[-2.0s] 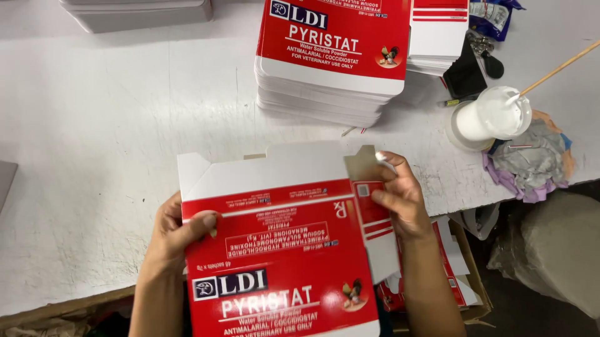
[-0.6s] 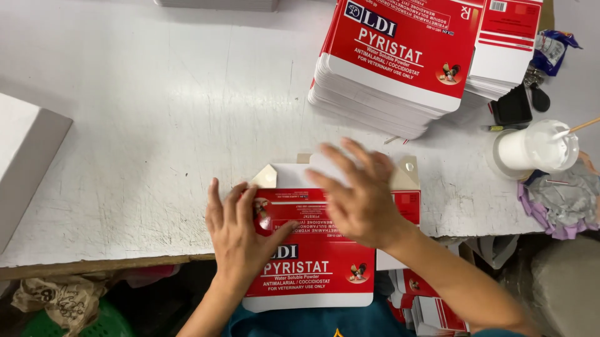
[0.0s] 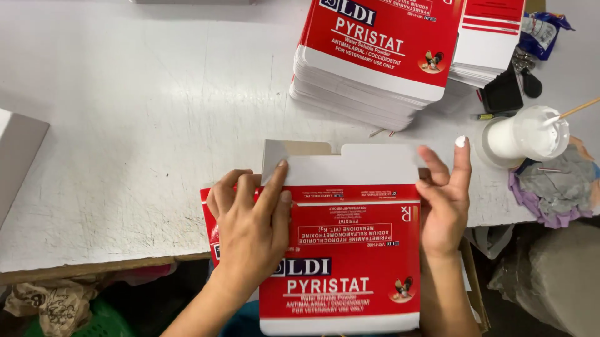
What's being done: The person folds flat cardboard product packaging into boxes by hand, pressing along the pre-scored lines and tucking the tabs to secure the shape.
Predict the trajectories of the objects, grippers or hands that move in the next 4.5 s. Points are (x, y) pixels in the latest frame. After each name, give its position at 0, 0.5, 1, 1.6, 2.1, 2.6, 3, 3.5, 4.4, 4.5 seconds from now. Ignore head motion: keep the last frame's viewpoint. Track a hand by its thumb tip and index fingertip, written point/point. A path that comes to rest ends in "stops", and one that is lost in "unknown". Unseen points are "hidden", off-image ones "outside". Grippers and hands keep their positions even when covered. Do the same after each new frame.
red and white Pyristat carton: (337, 239) (305, 241) (299, 226) (303, 229) (297, 249) (289, 222) (292, 224) (364, 267) stops
red and white Pyristat carton: (398, 19) (398, 19) (398, 19) (398, 19) (398, 19) (398, 19) (398, 19) (377, 95) (304, 236) (319, 244)
left hand: (283, 197)/(282, 169) (233, 186)/(238, 191) (287, 204)/(237, 161) (288, 208)/(231, 157) (289, 211)/(240, 179) (298, 195)/(269, 161) (308, 212)/(304, 174) (265, 204)/(277, 169) (230, 174)/(232, 162) (239, 177)/(244, 175)
right hand: (424, 184)/(458, 140) (338, 164)/(341, 128) (322, 169)/(316, 142) (410, 173)/(417, 141) (390, 175)/(384, 138) (361, 164)/(367, 138) (385, 103)/(397, 58) (401, 170)/(399, 156) (403, 178)/(404, 139) (416, 181)/(394, 148)

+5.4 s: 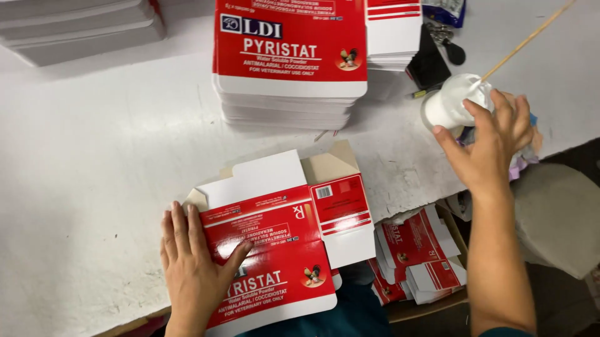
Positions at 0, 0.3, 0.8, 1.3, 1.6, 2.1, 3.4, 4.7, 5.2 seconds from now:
red and white Pyristat carton: (272, 239) (274, 235) (276, 229) (275, 236) (272, 236) (273, 239) (263, 246) (262, 237) (261, 262)
left hand: (248, 246)/(188, 209) (249, 247)/(192, 209) (249, 245)/(193, 211) (250, 245)/(189, 212) (252, 245)/(192, 214) (253, 237)/(187, 211) (201, 243)/(182, 224) (252, 234)/(173, 194) (244, 224)/(200, 212)
right hand: (439, 132)/(474, 105) (443, 128)/(467, 114) (451, 124)/(472, 111) (350, 178)/(355, 142) (343, 178)/(345, 154) (243, 217)/(220, 193) (328, 177)/(344, 139) (356, 178)/(380, 142) (343, 176)/(335, 140)

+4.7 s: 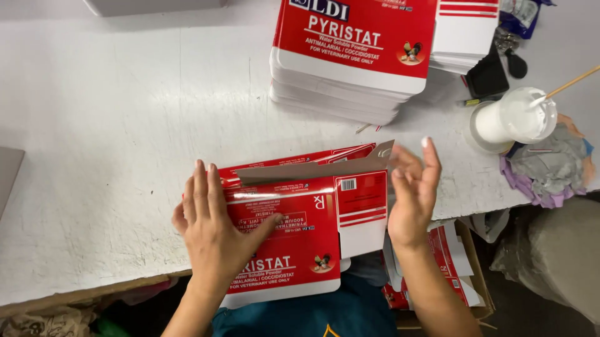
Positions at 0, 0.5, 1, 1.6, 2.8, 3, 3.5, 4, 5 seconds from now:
red and white Pyristat carton: (291, 225) (287, 249) (283, 229) (291, 230) (233, 177) (223, 167) stops
red and white Pyristat carton: (373, 16) (373, 16) (373, 16) (381, 18) (275, 248) (293, 218) (304, 220) (302, 219) (301, 227)
left hand: (278, 220)/(209, 169) (273, 209)/(230, 191) (294, 221)/(285, 184) (283, 214)/(287, 180) (202, 207)/(207, 203) (237, 202)/(211, 168) (279, 226)/(228, 177) (274, 228)/(229, 179) (280, 225)/(228, 184)
right hand: (394, 180)/(428, 147) (383, 176)/(380, 138) (360, 163)/(372, 129) (406, 103)/(407, 80) (411, 177)/(380, 144) (382, 186)/(411, 127) (482, 144)/(513, 128) (490, 144)/(512, 128) (368, 185)/(373, 154)

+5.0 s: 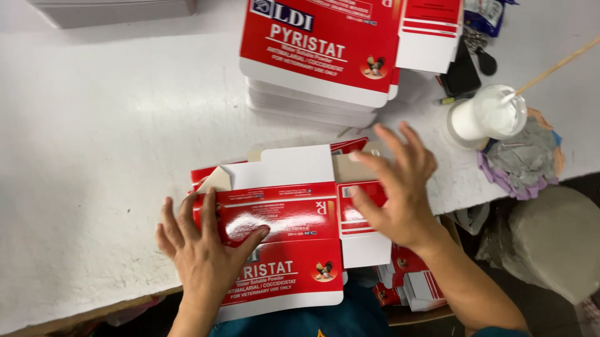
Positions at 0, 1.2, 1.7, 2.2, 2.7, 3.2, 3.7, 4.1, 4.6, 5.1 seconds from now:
red and white Pyristat carton: (286, 234) (291, 246) (294, 254) (345, 240) (299, 251) (275, 236) (280, 241) (276, 258) (269, 239) (269, 242)
left hand: (263, 234)/(207, 196) (220, 224)/(216, 191) (231, 220)/(232, 194) (283, 200)/(280, 166) (222, 219)/(227, 212) (260, 225)/(206, 183) (263, 231)/(192, 183) (245, 216)/(209, 200) (282, 233)/(278, 197) (266, 235)/(267, 195)
right hand: (349, 190)/(353, 159) (387, 179)/(442, 127) (362, 179)/(398, 134) (418, 174)/(460, 132) (338, 211)/(401, 133) (277, 197)/(284, 144) (390, 178)/(427, 145) (360, 182)/(359, 143) (333, 161)/(362, 120) (374, 101)/(380, 74)

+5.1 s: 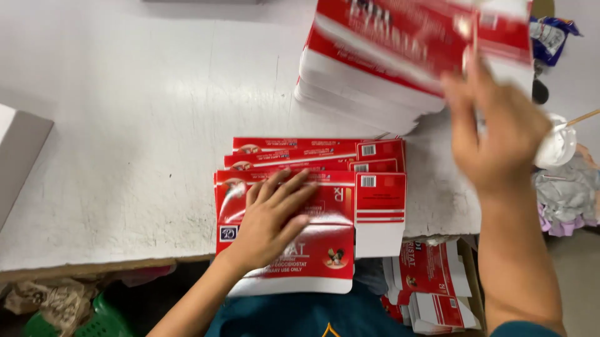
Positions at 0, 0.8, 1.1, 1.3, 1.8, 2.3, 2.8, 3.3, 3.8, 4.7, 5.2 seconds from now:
red and white Pyristat carton: (305, 227) (363, 265) (388, 281) stops
red and white Pyristat carton: (417, 28) (283, 239) (331, 255) (325, 253) (318, 222) (334, 224) (331, 222) (331, 222) (332, 221) (325, 215) (378, 237)
left hand: (303, 219)/(308, 182) (196, 198)/(211, 170) (255, 176)/(269, 180) (228, 179)/(234, 206) (259, 198)/(246, 163) (307, 228)/(266, 165) (301, 227)/(262, 166) (304, 224)/(262, 167) (307, 224)/(269, 167) (297, 206)/(257, 170) (325, 188)/(330, 166)
right hand: (443, 100)/(460, 72) (408, 178)/(440, 139) (449, 182)/(418, 148) (440, 179)/(404, 152) (402, 192)/(446, 143) (489, 172)/(549, 145) (506, 157)/(533, 148) (473, 189)/(490, 160) (425, 191)/(442, 171) (395, 182)/(433, 144) (472, 188)/(512, 150)

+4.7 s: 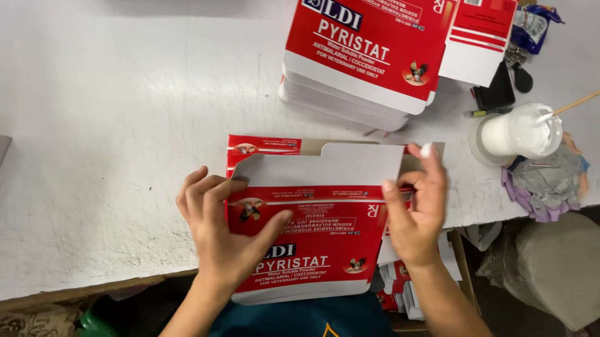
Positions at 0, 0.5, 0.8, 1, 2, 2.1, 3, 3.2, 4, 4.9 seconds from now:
red and white Pyristat carton: (314, 225) (366, 245) (323, 248) (311, 227) (324, 255) (322, 246) (313, 222) (376, 278) stops
red and white Pyristat carton: (384, 26) (384, 26) (384, 26) (384, 26) (384, 26) (384, 26) (394, 14) (341, 206) (358, 252) (323, 220)
left hand: (285, 216)/(242, 180) (313, 197)/(317, 174) (246, 199)/(248, 200) (262, 195)/(242, 164) (301, 207)/(269, 193) (293, 198)/(262, 189) (323, 225)/(322, 185) (236, 184)/(279, 179) (290, 182)/(282, 162) (299, 218)/(252, 163)
right hand: (385, 186)/(423, 147) (463, 189)/(503, 149) (393, 173)/(409, 128) (350, 158)/(346, 119) (443, 192)/(448, 150) (428, 186)/(434, 151) (425, 99)/(436, 60) (409, 252)/(422, 205) (461, 198)/(440, 169) (501, 154)/(545, 136)

